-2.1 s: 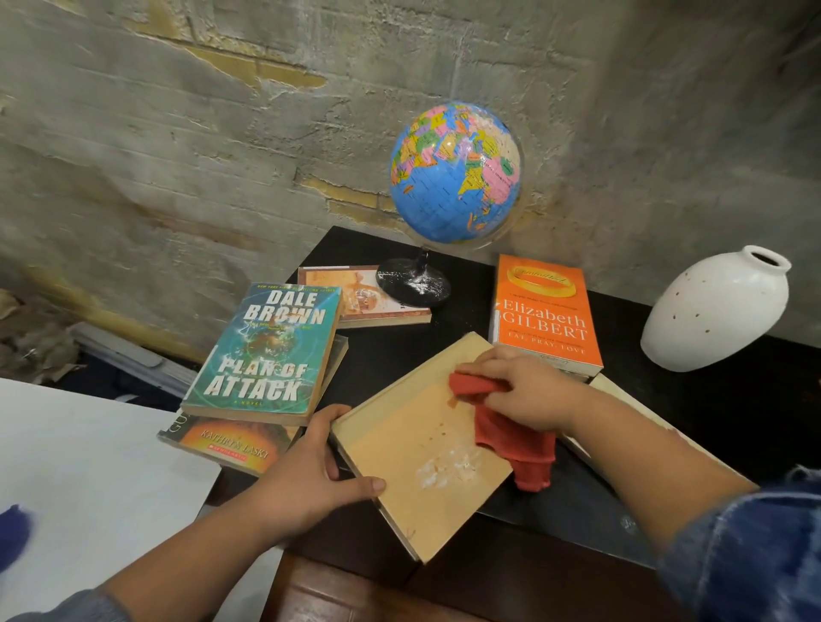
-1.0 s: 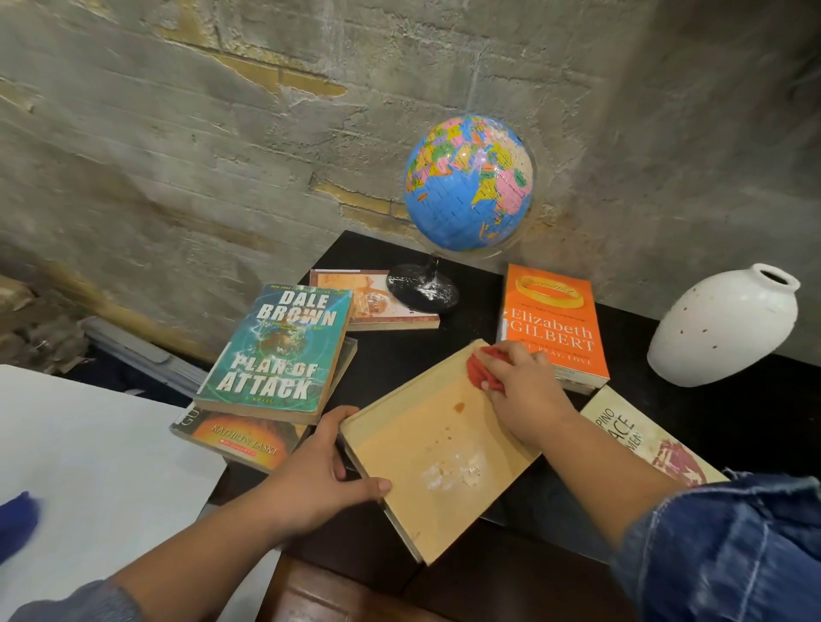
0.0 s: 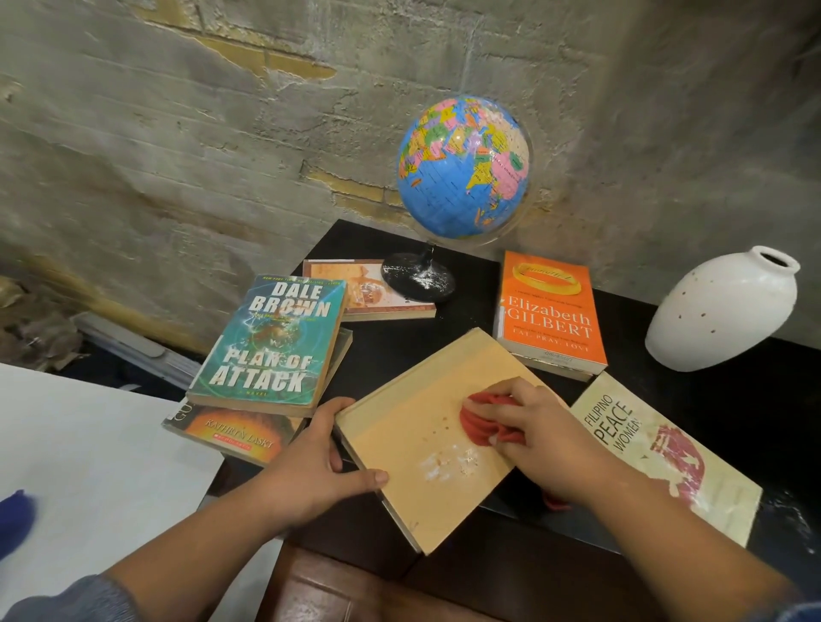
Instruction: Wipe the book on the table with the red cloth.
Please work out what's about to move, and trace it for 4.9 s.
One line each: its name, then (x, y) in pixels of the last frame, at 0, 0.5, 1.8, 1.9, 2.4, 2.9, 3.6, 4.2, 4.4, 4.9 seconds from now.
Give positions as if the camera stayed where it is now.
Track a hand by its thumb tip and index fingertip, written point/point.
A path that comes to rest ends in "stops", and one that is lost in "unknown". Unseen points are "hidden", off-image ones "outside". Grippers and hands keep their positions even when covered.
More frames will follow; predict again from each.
red cloth: (481, 422) (493, 450) (479, 420) (454, 437) (447, 424) (473, 439) (449, 478) (437, 466) (449, 498) (568, 469)
right hand: (491, 432)/(460, 399) (488, 462)/(478, 415) (472, 426)/(462, 380) (450, 444)/(435, 395) (444, 435)/(422, 391) (466, 447)/(447, 402) (444, 488)/(424, 433) (433, 477)/(413, 424) (452, 514)/(419, 461) (528, 400)/(516, 368)

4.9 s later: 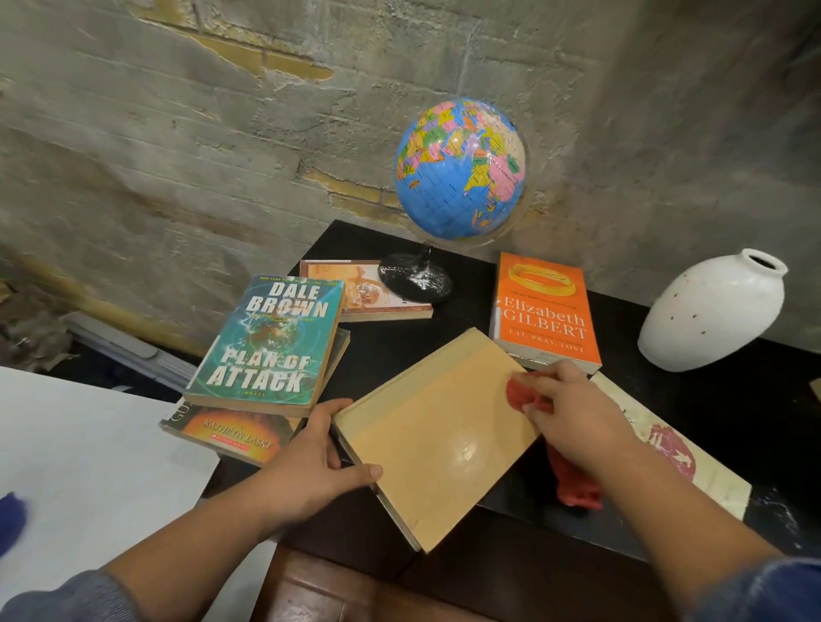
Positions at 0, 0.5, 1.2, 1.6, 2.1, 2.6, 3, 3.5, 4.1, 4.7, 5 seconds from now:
red cloth: (564, 468) (524, 453) (348, 414) (528, 441) (515, 468) outside outside (647, 463) (640, 421) outside (793, 510)
plain tan hardcover book: (444, 435) (445, 435) (451, 428) (446, 434) (448, 438) (469, 453) (480, 448) (543, 338) (549, 299) stops
left hand: (382, 466)/(354, 394) (383, 466)/(349, 397) (388, 476)/(351, 411) (381, 467)/(338, 403) (389, 479)/(344, 418) (387, 456)/(353, 469) (394, 514)/(397, 464) (496, 357)/(488, 355) (524, 329)/(485, 311) (522, 338)/(497, 318) (556, 423)/(549, 396)
right hand: (525, 400)/(512, 369) (485, 370)/(475, 348) (355, 431)/(328, 388) (497, 359)/(499, 337) (502, 475)/(488, 432) (501, 542)/(501, 559) (508, 591)/(492, 534) (623, 387)/(603, 369) (606, 370)/(598, 362) outside/(757, 354) (738, 482)/(725, 474)

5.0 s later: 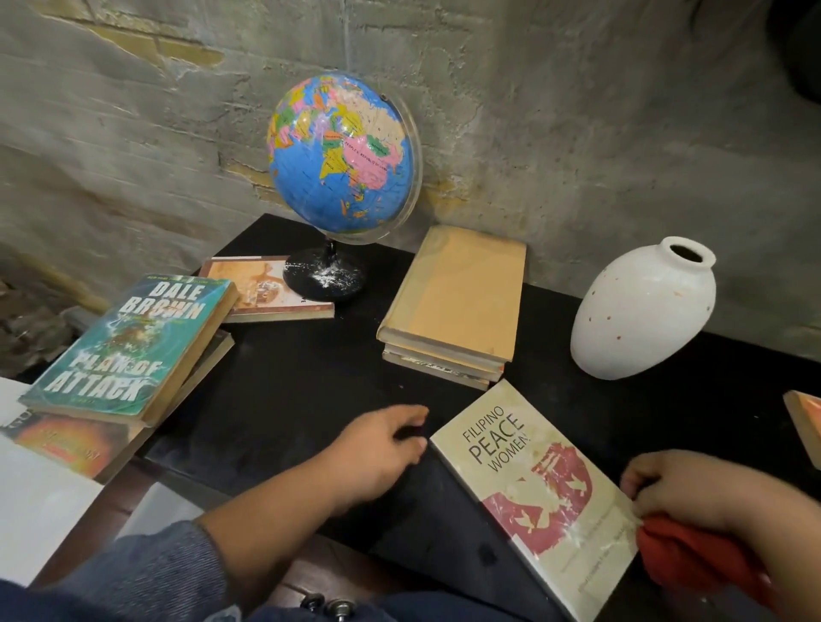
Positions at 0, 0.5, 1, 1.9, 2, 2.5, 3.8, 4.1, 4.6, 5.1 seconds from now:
red cloth: (695, 558) (571, 587) (429, 541) (359, 410) (347, 430) (350, 417) (346, 389) (339, 393) (345, 411) (342, 438)
Filipino Peace Women paperback: (539, 491) (454, 481) (320, 439) stops
left hand: (424, 440)/(431, 407) (392, 471)/(385, 427) (254, 455)/(266, 426) (257, 473)/(265, 401) stops
right hand: (641, 517)/(626, 507) (519, 521)/(534, 524) (375, 445)/(377, 459) (346, 410)/(338, 391) (335, 419)/(325, 397) (340, 412)/(330, 394) (337, 391)/(325, 377) (331, 399)/(317, 391) (337, 416)/(321, 402) (333, 445)/(315, 428)

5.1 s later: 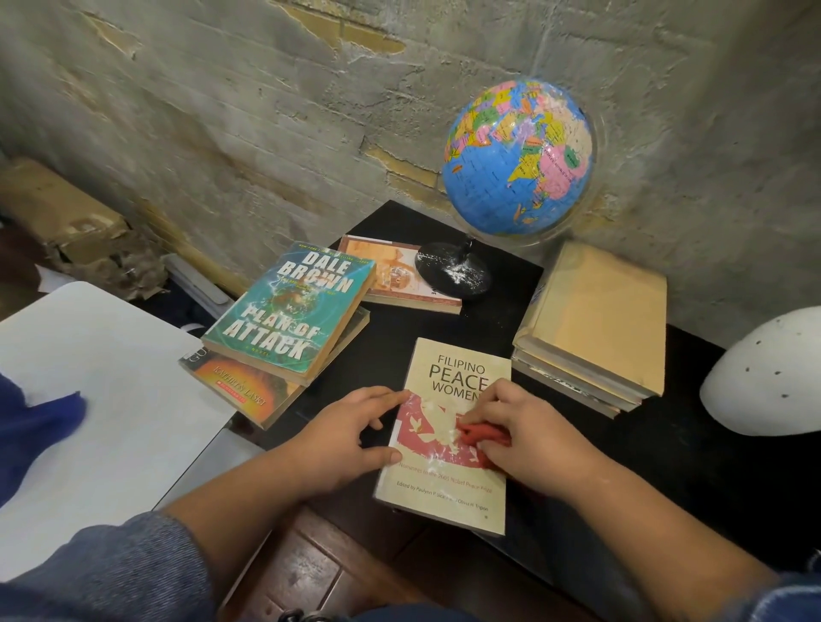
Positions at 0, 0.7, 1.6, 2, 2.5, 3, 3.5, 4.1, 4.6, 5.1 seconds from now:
red cloth: (482, 436) (502, 442) (477, 481) (481, 447) (466, 427) (464, 385) (451, 388) (423, 399) (424, 410) (465, 402)
right hand: (474, 440)/(454, 420) (482, 448)/(480, 406) (455, 482)/(446, 443) (462, 451)/(450, 416) (454, 436)/(441, 403) (449, 391)/(442, 366) (441, 395)/(427, 371) (417, 406)/(396, 387) (416, 422)/(393, 401) (448, 412)/(432, 394)

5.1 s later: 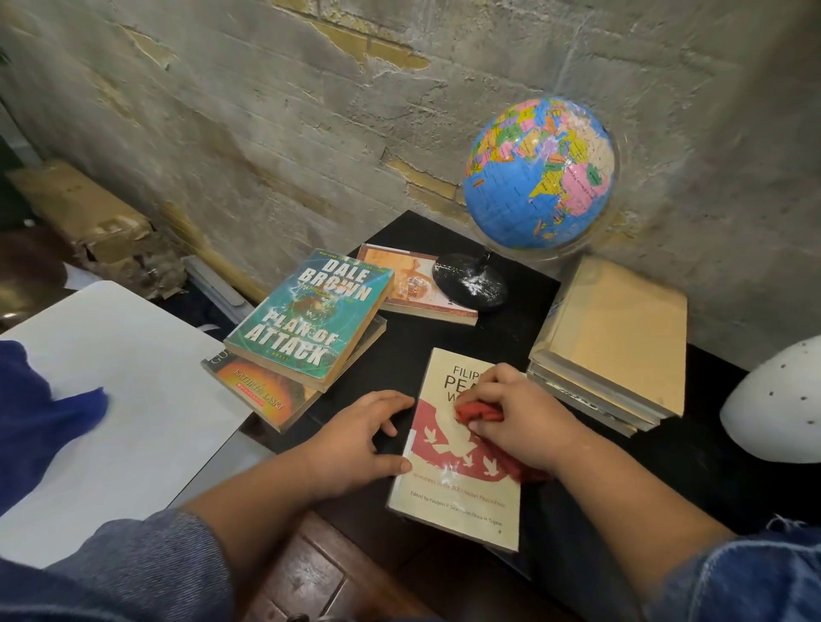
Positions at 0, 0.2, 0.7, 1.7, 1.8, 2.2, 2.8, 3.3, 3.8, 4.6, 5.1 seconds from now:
red cloth: (480, 414) (475, 463) (475, 490) (521, 503) (516, 533) (523, 456) (463, 492) (499, 434) (424, 472) (429, 390) (439, 444)
left hand: (410, 462)/(418, 392) (410, 463)/(428, 399) (409, 462)/(427, 397) (409, 463)/(427, 398) (410, 462)/(428, 399) (411, 462)/(428, 398) (409, 464)/(427, 399) (410, 462)/(427, 398) (405, 496)/(426, 394) stops
right hand: (463, 424)/(447, 405) (458, 471)/(439, 449) (459, 496)/(442, 466) (501, 516)/(482, 484) (502, 547)/(477, 512) (499, 453)/(483, 429) (443, 495)/(427, 462) (480, 436)/(470, 410) (413, 486)/(396, 458) (420, 395)/(410, 368) (429, 455)/(412, 425)

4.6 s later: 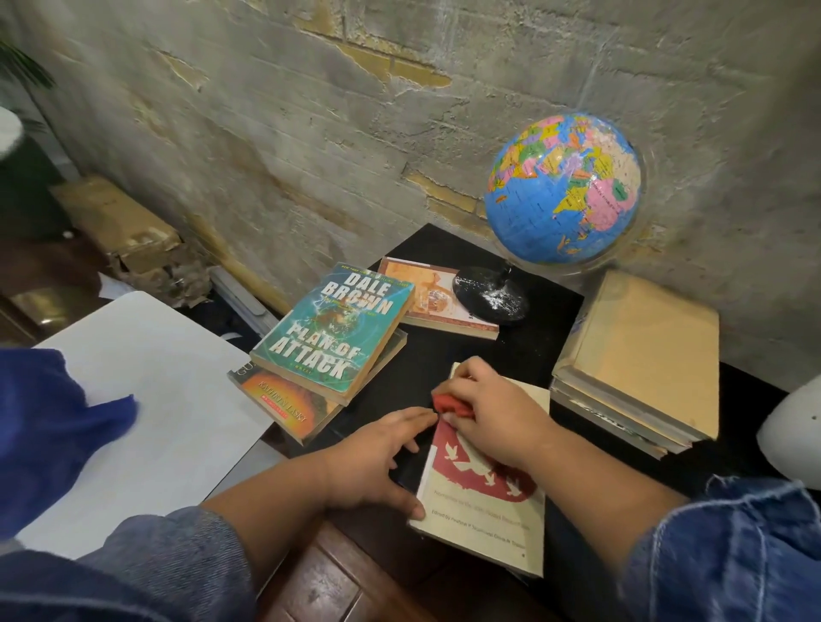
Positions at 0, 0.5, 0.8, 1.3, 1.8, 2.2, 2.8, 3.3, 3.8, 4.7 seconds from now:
red cloth: (450, 405) (461, 462) (439, 509) (469, 507) (516, 536) (609, 579) outside (762, 500) (734, 499) outside
Filipino Peace Women paperback: (485, 463) (485, 463) (485, 459) (485, 462) (485, 463) (490, 468) (518, 456) (656, 350) (675, 337) (726, 353)
left hand: (426, 511)/(443, 406) (426, 512)/(444, 406) (419, 439)/(443, 415) (423, 446)/(444, 413) (430, 486)/(450, 415) (427, 489)/(411, 525) (417, 484)/(422, 490) (565, 358)/(561, 353) (577, 364)/(587, 340) (814, 432)/outside
right hand: (441, 410)/(431, 382) (450, 472)/(433, 441) (423, 523)/(407, 488) (456, 518)/(439, 481) (498, 551)/(479, 509) (548, 489)/(543, 490) (551, 545)/(525, 482) (730, 418)/(710, 390) (701, 417)/(695, 384) outside

